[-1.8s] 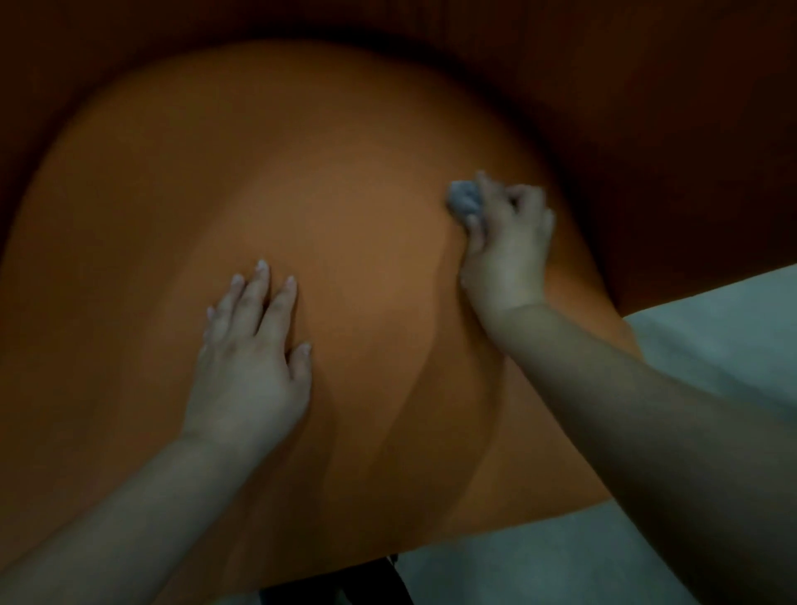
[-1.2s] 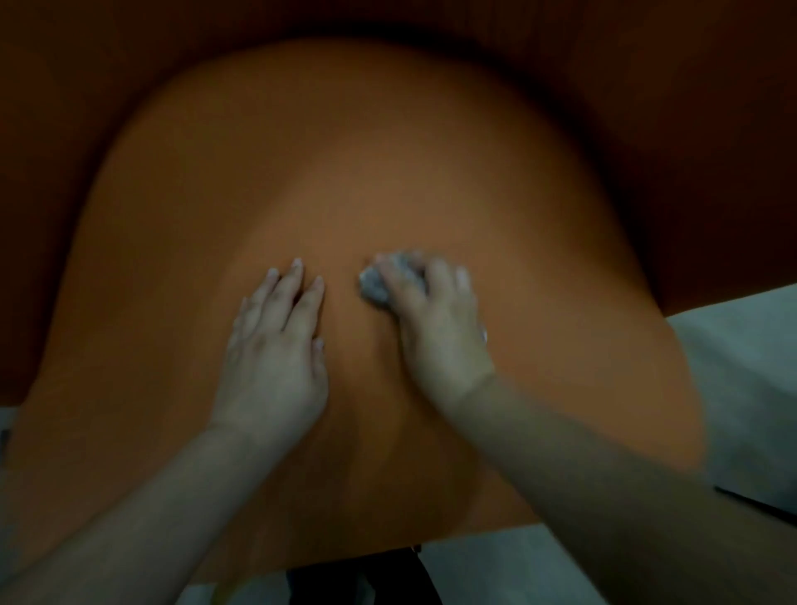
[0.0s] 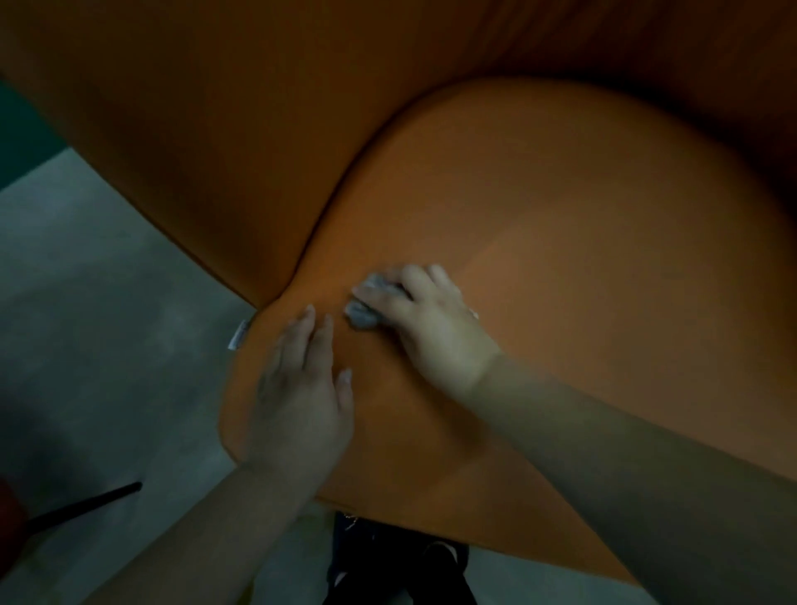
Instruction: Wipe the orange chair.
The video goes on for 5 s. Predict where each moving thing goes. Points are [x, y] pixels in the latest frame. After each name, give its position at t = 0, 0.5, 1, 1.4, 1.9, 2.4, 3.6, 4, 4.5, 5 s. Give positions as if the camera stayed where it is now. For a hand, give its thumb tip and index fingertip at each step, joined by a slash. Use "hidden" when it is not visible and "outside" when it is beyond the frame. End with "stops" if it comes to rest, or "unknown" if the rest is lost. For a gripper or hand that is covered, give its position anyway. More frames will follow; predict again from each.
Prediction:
small gray cloth: [511, 260] [566, 306] hidden hidden hidden hidden outside outside outside outside

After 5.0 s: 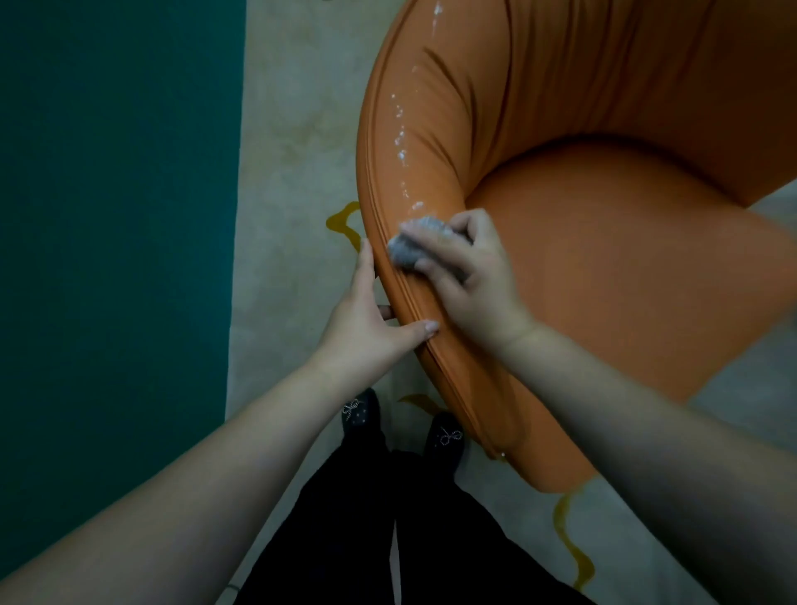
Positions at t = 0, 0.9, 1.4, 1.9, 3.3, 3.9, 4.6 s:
small gray cloth: [421, 243] [397, 111] [410, 50] [430, 47] outside outside outside
left hand: [440, 323]/[369, 229] [388, 209]/[364, 112] [389, 171]/[368, 87] [401, 80]/[387, 1] outside outside outside
right hand: [423, 254]/[411, 215] [395, 121]/[387, 86] [404, 62]/[402, 27] [421, 60]/[421, 24] outside outside outside

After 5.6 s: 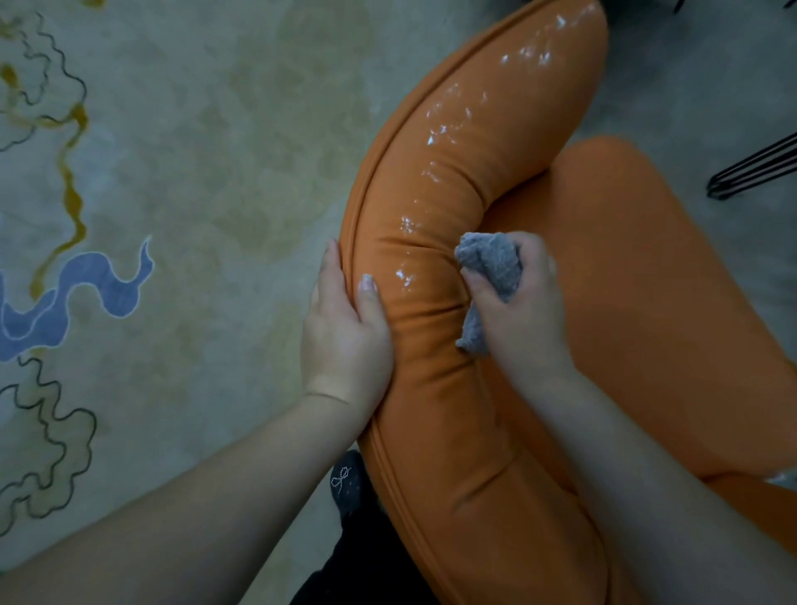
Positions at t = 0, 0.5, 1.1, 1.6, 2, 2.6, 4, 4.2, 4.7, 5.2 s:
small gray cloth: [487, 274] [448, 297] [425, 305] [430, 274] [426, 277] [412, 229] [414, 194] [444, 143] [464, 116] [454, 111]
left hand: [362, 274]/[325, 233] [362, 282]/[327, 240] [361, 283]/[330, 239] [363, 280]/[331, 238] [358, 279]/[331, 239] [363, 282]/[332, 238] [393, 271]/[352, 202] [408, 224]/[358, 161] [446, 182]/[388, 109] [448, 176]/[391, 111]
right hand: [464, 272]/[489, 247] [433, 299]/[436, 255] [415, 316]/[410, 267] [423, 280]/[424, 235] [421, 280]/[412, 241] [404, 235]/[400, 198] [406, 193]/[400, 162] [443, 144]/[442, 112] [457, 118]/[463, 82] [446, 114]/[444, 80]

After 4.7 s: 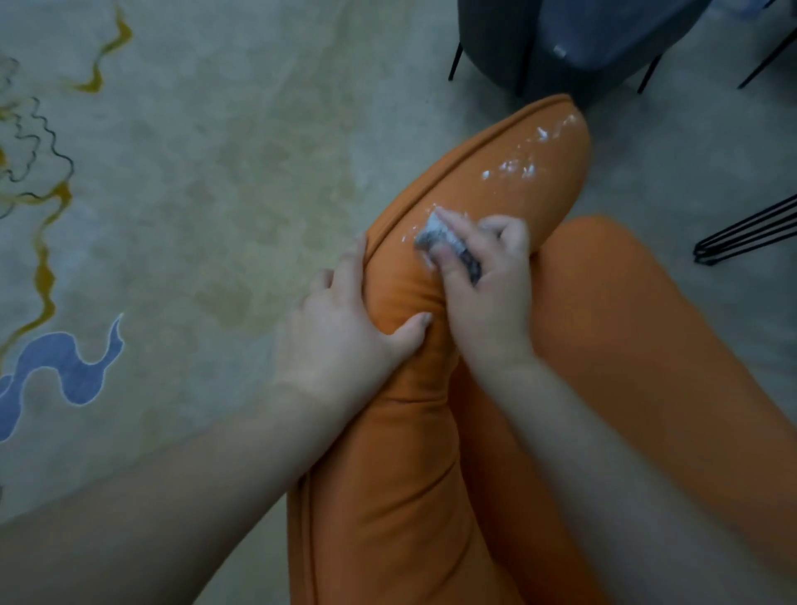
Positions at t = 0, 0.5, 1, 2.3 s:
small gray cloth: [443, 241] [433, 236] [458, 212] [435, 247]
right hand: [437, 244]/[441, 206] [424, 240]/[420, 203] [449, 220]/[445, 185] [422, 256]/[414, 221]

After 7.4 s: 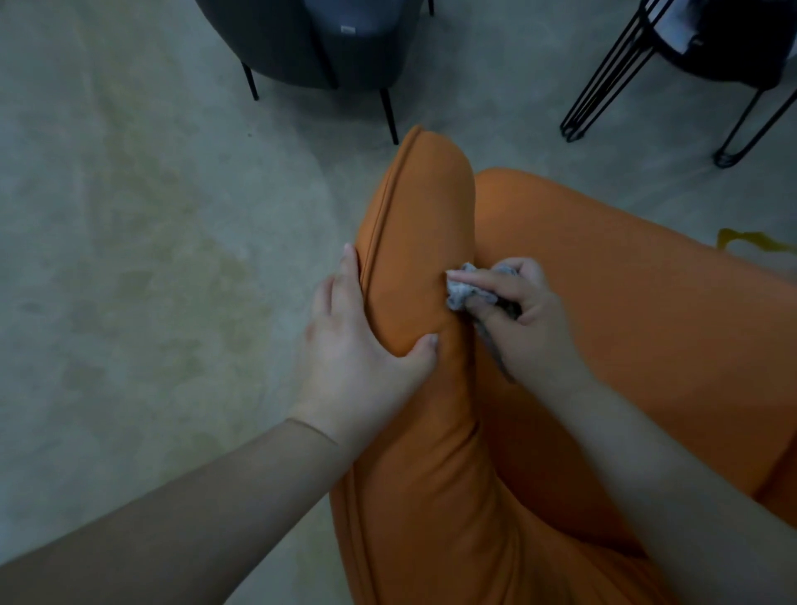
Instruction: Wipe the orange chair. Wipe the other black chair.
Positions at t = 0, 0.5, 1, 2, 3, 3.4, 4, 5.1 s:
small gray cloth: hidden [466, 248] [466, 215] [415, 283] outside outside outside outside

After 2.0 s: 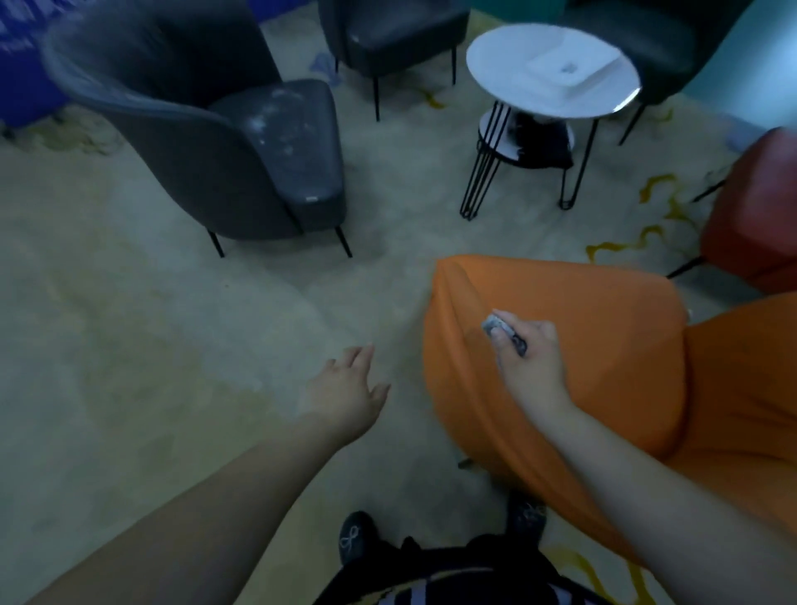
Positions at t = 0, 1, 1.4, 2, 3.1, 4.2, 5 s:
small gray cloth: [502, 332] [383, 187] [366, 127] [379, 59] outside [221, 122] [217, 168]
left hand: [388, 375]/[369, 336] [291, 233]/[281, 203] [273, 166]/[268, 142] [300, 98]/[293, 82] [258, 54]/[237, 54] [243, 146]/[228, 161] [246, 168]/[232, 180]
right hand: [481, 332]/[477, 309] [377, 186]/[374, 182] [361, 124]/[362, 123] [373, 55]/[372, 56] outside [224, 125]/[209, 124] [223, 169]/[212, 172]

